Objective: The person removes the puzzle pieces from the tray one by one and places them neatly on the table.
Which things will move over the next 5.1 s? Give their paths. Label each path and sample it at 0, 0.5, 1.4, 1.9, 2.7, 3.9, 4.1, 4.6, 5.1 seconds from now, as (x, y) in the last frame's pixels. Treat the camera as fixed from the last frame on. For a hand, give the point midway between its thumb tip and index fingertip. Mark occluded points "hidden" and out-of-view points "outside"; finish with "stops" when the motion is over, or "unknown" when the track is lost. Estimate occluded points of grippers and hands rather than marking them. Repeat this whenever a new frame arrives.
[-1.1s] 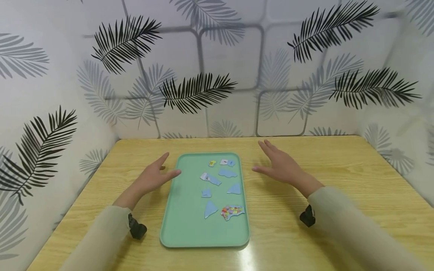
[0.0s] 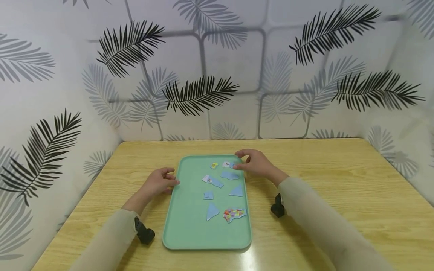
white and blue puzzle piece: (229, 165) (229, 165) (229, 164) (229, 165) (229, 165) (246, 153) (250, 152) (256, 149) (258, 149)
right hand: (234, 159) (231, 161) (230, 163) (230, 163) (230, 163) (246, 152) (249, 151) (255, 148) (257, 148)

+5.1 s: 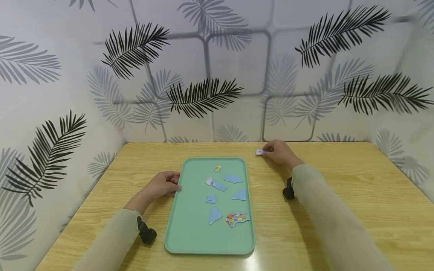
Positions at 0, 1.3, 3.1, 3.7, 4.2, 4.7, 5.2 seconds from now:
right hand: (261, 151) (262, 150) (264, 147) (255, 153) (245, 161) (238, 169) (235, 173)

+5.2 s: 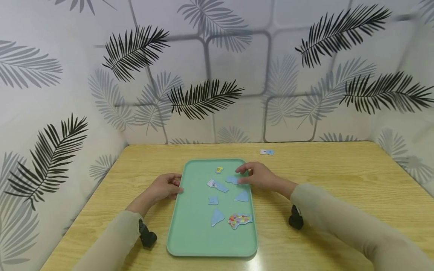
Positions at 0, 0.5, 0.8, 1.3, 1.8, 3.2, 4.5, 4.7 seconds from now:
long light blue puzzle piece: (233, 180) (233, 180) (234, 180) (234, 180) (236, 177) (264, 159) (268, 158) (268, 158)
right hand: (236, 174) (234, 177) (234, 177) (235, 177) (236, 175) (262, 157) (265, 156) (265, 156)

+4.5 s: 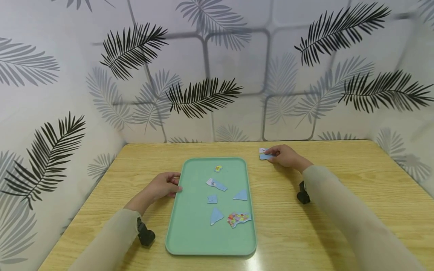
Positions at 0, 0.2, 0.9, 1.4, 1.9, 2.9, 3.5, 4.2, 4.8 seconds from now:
right hand: (264, 155) (264, 155) (264, 155) (264, 154) (260, 153) (230, 161) (222, 164) (218, 167) (218, 167)

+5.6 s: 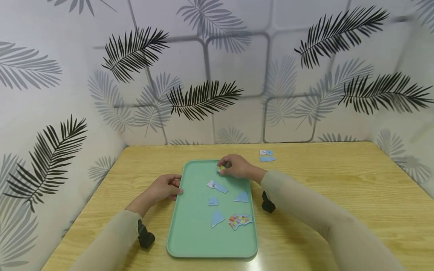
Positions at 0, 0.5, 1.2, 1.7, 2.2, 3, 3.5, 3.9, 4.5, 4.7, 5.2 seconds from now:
small yellow puzzle piece: (222, 169) (233, 161) (251, 162) (262, 163) (267, 165) stops
right hand: (220, 167) (230, 160) (246, 160) (257, 162) (263, 163) stops

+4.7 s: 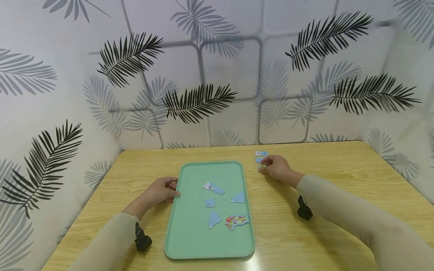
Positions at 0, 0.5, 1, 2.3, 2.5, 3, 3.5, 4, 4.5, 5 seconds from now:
triangular light blue puzzle piece: (239, 199) (239, 199) (239, 199) (239, 199) (239, 199) (239, 198) (239, 197) (239, 198) (239, 194) (247, 185)
right hand: (258, 164) (257, 162) (254, 169) (238, 189) (237, 190) (236, 193) (236, 195) (237, 195) (238, 191) (244, 183)

